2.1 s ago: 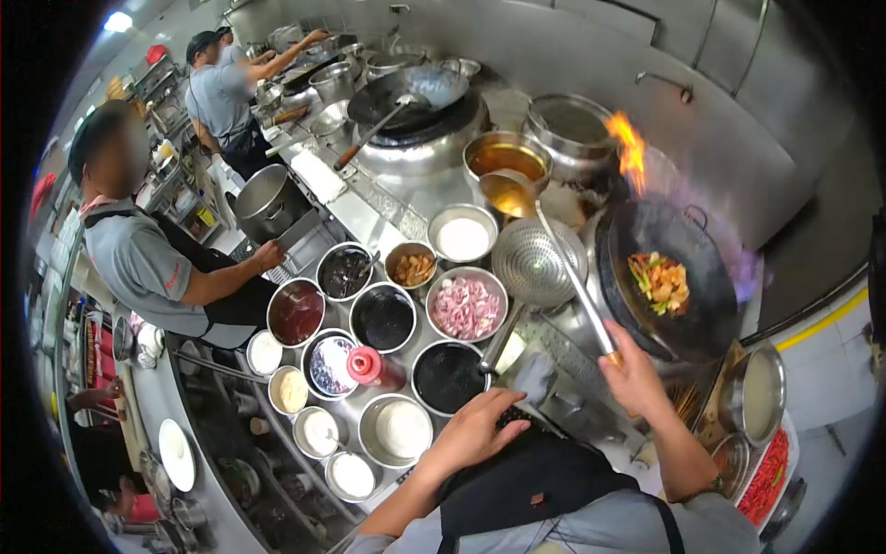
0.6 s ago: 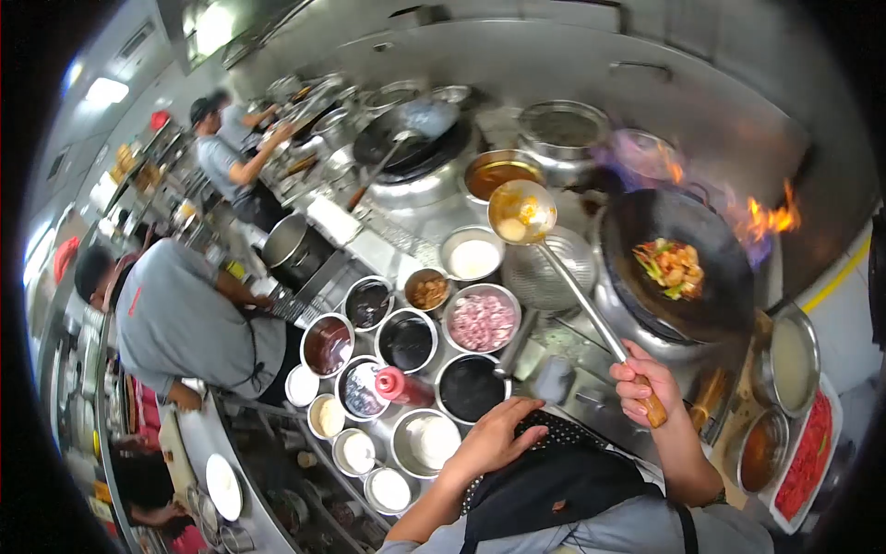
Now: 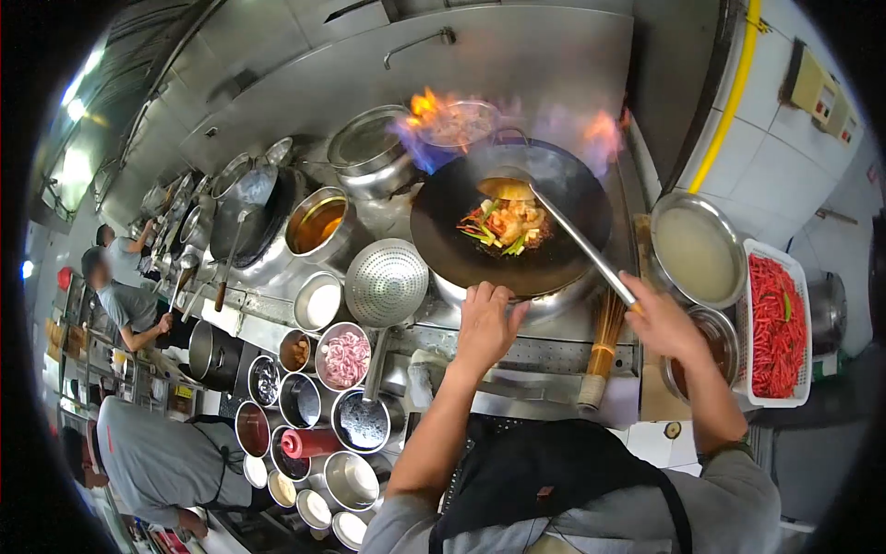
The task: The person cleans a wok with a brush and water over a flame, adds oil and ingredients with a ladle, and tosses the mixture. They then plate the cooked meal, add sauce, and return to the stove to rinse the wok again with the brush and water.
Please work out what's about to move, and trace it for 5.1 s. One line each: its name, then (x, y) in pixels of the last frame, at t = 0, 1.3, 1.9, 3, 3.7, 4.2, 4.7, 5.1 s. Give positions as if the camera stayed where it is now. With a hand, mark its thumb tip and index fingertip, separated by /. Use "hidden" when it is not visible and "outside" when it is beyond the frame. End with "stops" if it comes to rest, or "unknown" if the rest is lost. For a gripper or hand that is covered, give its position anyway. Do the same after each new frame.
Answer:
long-handled metal ladle: (568, 229) (572, 264) (584, 244) (581, 252) (591, 260) (577, 249) (584, 267) (580, 252)
large black wok: (511, 219) (511, 219) (511, 219) (511, 214) (513, 235) (509, 243) (508, 246) (514, 225)
gray cloth: (426, 374) (426, 374) hidden (480, 310) (505, 368) (508, 380) (501, 388) (506, 349)
left hand: (521, 308)/(510, 293) (504, 318)/(497, 314) (474, 325)/(467, 303) (447, 275)/(475, 282) (493, 352)/(499, 347) (499, 360)/(508, 352) (497, 362)/(502, 352) (496, 344)/(504, 341)
right hand: (632, 322)/(628, 279) (675, 317)/(650, 288) (630, 372)/(639, 330) (635, 345)/(630, 303) (661, 337)/(645, 299) (660, 320)/(641, 285) (662, 334)/(645, 294) (653, 324)/(635, 288)

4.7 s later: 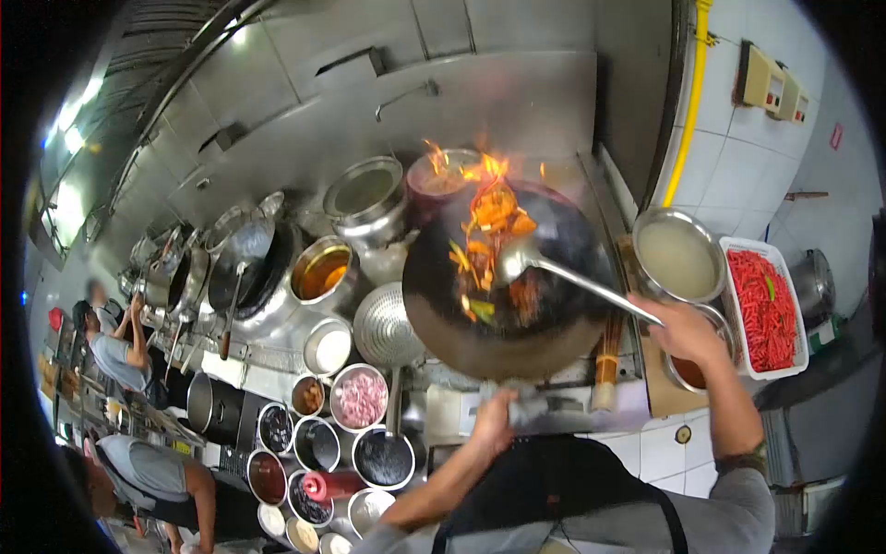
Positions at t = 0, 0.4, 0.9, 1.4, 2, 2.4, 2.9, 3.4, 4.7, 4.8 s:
long-handled metal ladle: (581, 283) (576, 270) (567, 270) (574, 313) (715, 416) (710, 351) (579, 274) (575, 276) (578, 295) (575, 287)
large black wok: (507, 280) (503, 266) (495, 254) (495, 257) (510, 256) (496, 250) (497, 249) (514, 268) (499, 279) (504, 269)
gray cloth: (521, 404) (516, 372) (509, 353) (507, 341) (519, 332) (517, 330) (514, 332) (527, 366) (520, 354) (521, 354)
left hand: (515, 379)/(518, 370) (511, 365)/(517, 362) (507, 345)/(514, 338) (501, 318)/(504, 318) (504, 314)/(508, 313) (509, 316)/(510, 313) (508, 311)/(515, 310) (518, 348)/(531, 344) (511, 336)/(513, 345) (517, 335)/(527, 333)
right hand: (659, 327)/(638, 296) (649, 321)/(628, 293) (636, 320)/(617, 289) (614, 392)/(616, 356) (695, 494)/(718, 459) (701, 463)/(724, 411) (634, 350)/(626, 314) (648, 319)/(624, 297) (665, 333)/(641, 306) (648, 325)/(626, 297)

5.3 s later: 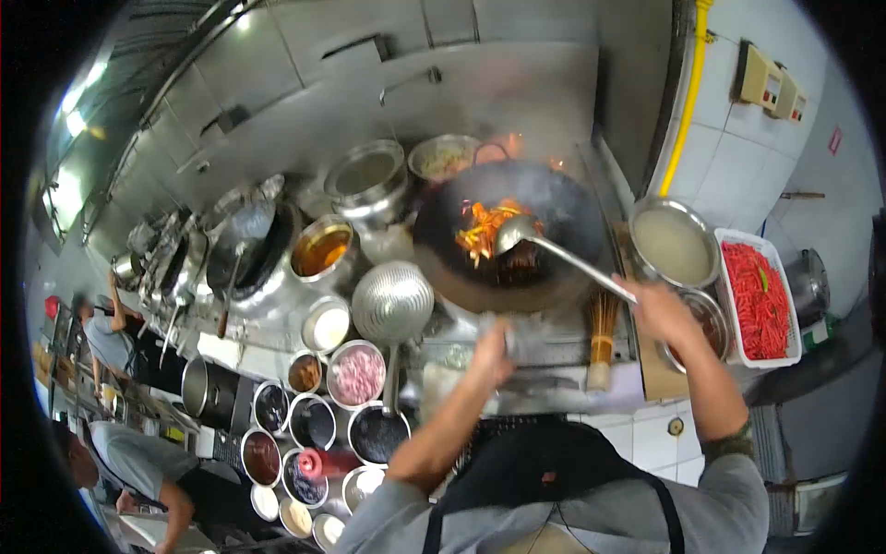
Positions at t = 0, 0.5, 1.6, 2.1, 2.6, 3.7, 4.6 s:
long-handled metal ladle: (570, 258) (607, 246) (598, 255) (532, 251) (577, 263) (571, 326) (546, 318)
large black wok: (507, 235) (493, 233) (467, 232) (479, 240) (479, 254) (469, 323) (499, 341)
gray cloth: (518, 337) (511, 334) (494, 333) (483, 349) (505, 358) (486, 387) (434, 343)
left hand: (512, 325)/(519, 321) (506, 319)/(506, 311) (483, 311)/(489, 305) (487, 351)/(482, 331) (499, 340)/(506, 334) (484, 374)/(487, 363) (446, 331)/(448, 327)
right hand: (641, 316)/(624, 287) (643, 302)/(634, 276) (633, 271)/(634, 274) (593, 278)/(560, 275) (615, 275)/(591, 279) (611, 345)/(610, 346) (618, 358)/(572, 353)

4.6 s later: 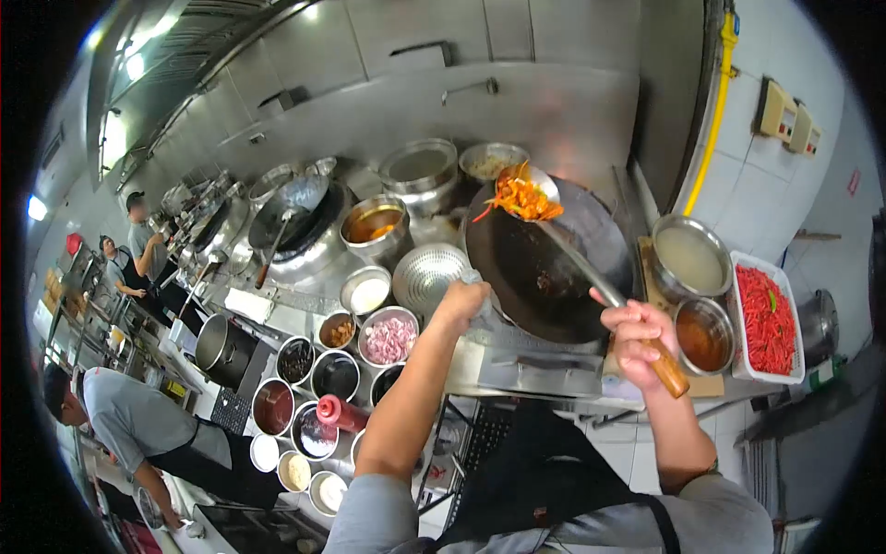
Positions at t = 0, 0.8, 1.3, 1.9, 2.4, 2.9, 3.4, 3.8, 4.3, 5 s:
long-handled metal ladle: (581, 263) (611, 247) (612, 254) (585, 240) (376, 449) outside outside outside outside outside
large black wok: (550, 259) (553, 230) (542, 240) (542, 228) stops
gray cloth: (478, 299) (535, 312) (519, 302) (544, 287) (440, 542) outside outside outside outside outside
left hand: (490, 288)/(491, 288) (543, 313)/(517, 297) (520, 291)/(518, 282) (536, 270)/(532, 283) (419, 534)/(419, 517) outside outside outside outside outside
right hand: (636, 303)/(600, 292) (652, 273)/(651, 277) (647, 282)/(625, 274) (638, 265)/(613, 263) (469, 431)/(423, 448) outside outside outside outside outside

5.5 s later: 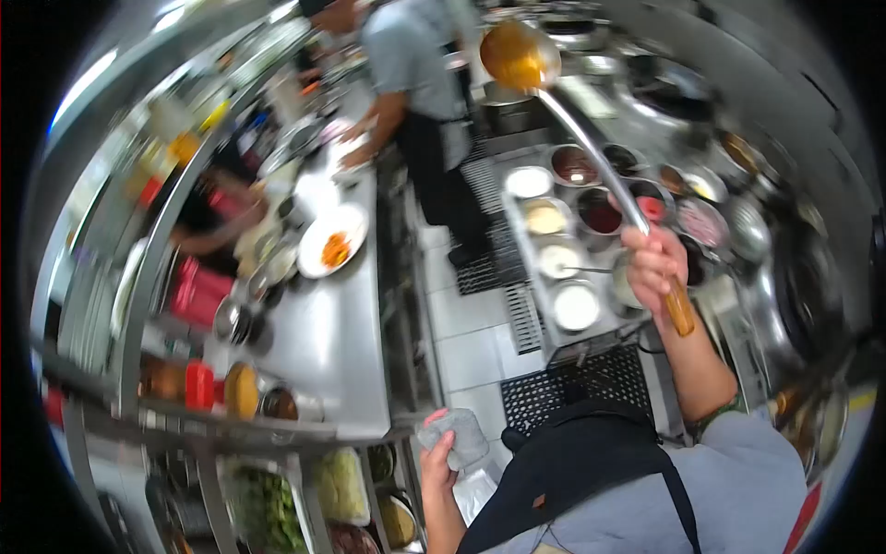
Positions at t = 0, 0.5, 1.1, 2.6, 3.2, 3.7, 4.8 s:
long-handled metal ladle: (595, 155) (823, 182) (828, 181) (808, 179) (834, 197) (843, 274) hidden
gray cloth: (458, 436) (715, 316) (729, 289) stops
left hand: (451, 435)/(441, 414) (729, 313)/(716, 295) (744, 293)/(726, 276) (770, 298)/(765, 266) (752, 310)/(743, 316) (751, 320)/(743, 326) (733, 299)/(722, 306)
right hand: (657, 224)/(620, 208) (815, 231)/(817, 225) (836, 194)/(837, 199) (802, 196)/(802, 196) (856, 216)/(856, 217) (850, 307)/(849, 310) (822, 173)/(823, 172)

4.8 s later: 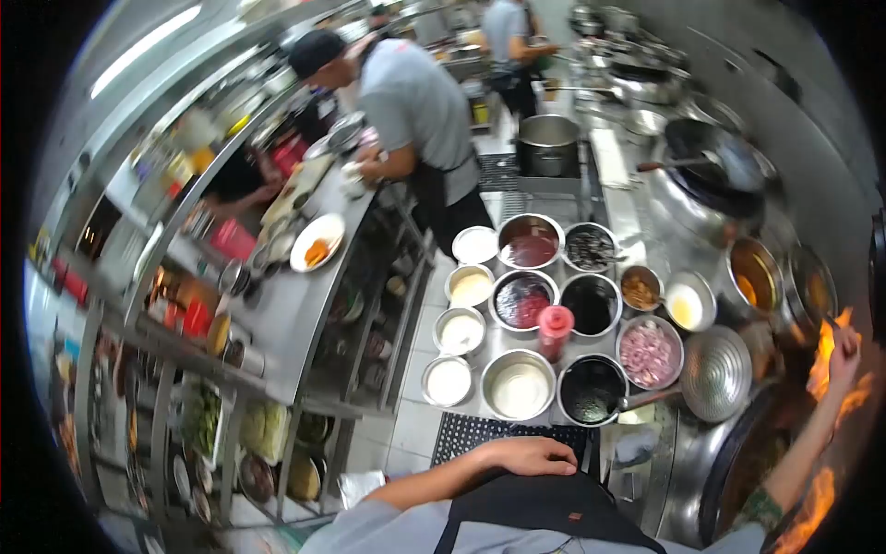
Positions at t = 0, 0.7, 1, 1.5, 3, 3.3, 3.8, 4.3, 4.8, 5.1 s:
long-handled metal ladle: hidden (787, 475) (735, 514) (743, 486) (764, 471) (768, 474) (778, 470) stops
bamboo wok brush: hidden hidden hidden outside (764, 514) (761, 520) (755, 538) (747, 545) (749, 535) (763, 538)
left hand: (573, 471)/(573, 467) (554, 491)/(561, 488) (692, 519)/(682, 527) (742, 482)/(740, 481) (757, 463)/(753, 433) (763, 463)/(763, 438) (779, 450)/(789, 427) (789, 442)/(792, 432) (785, 452)/(794, 434) (777, 462)/(790, 436)

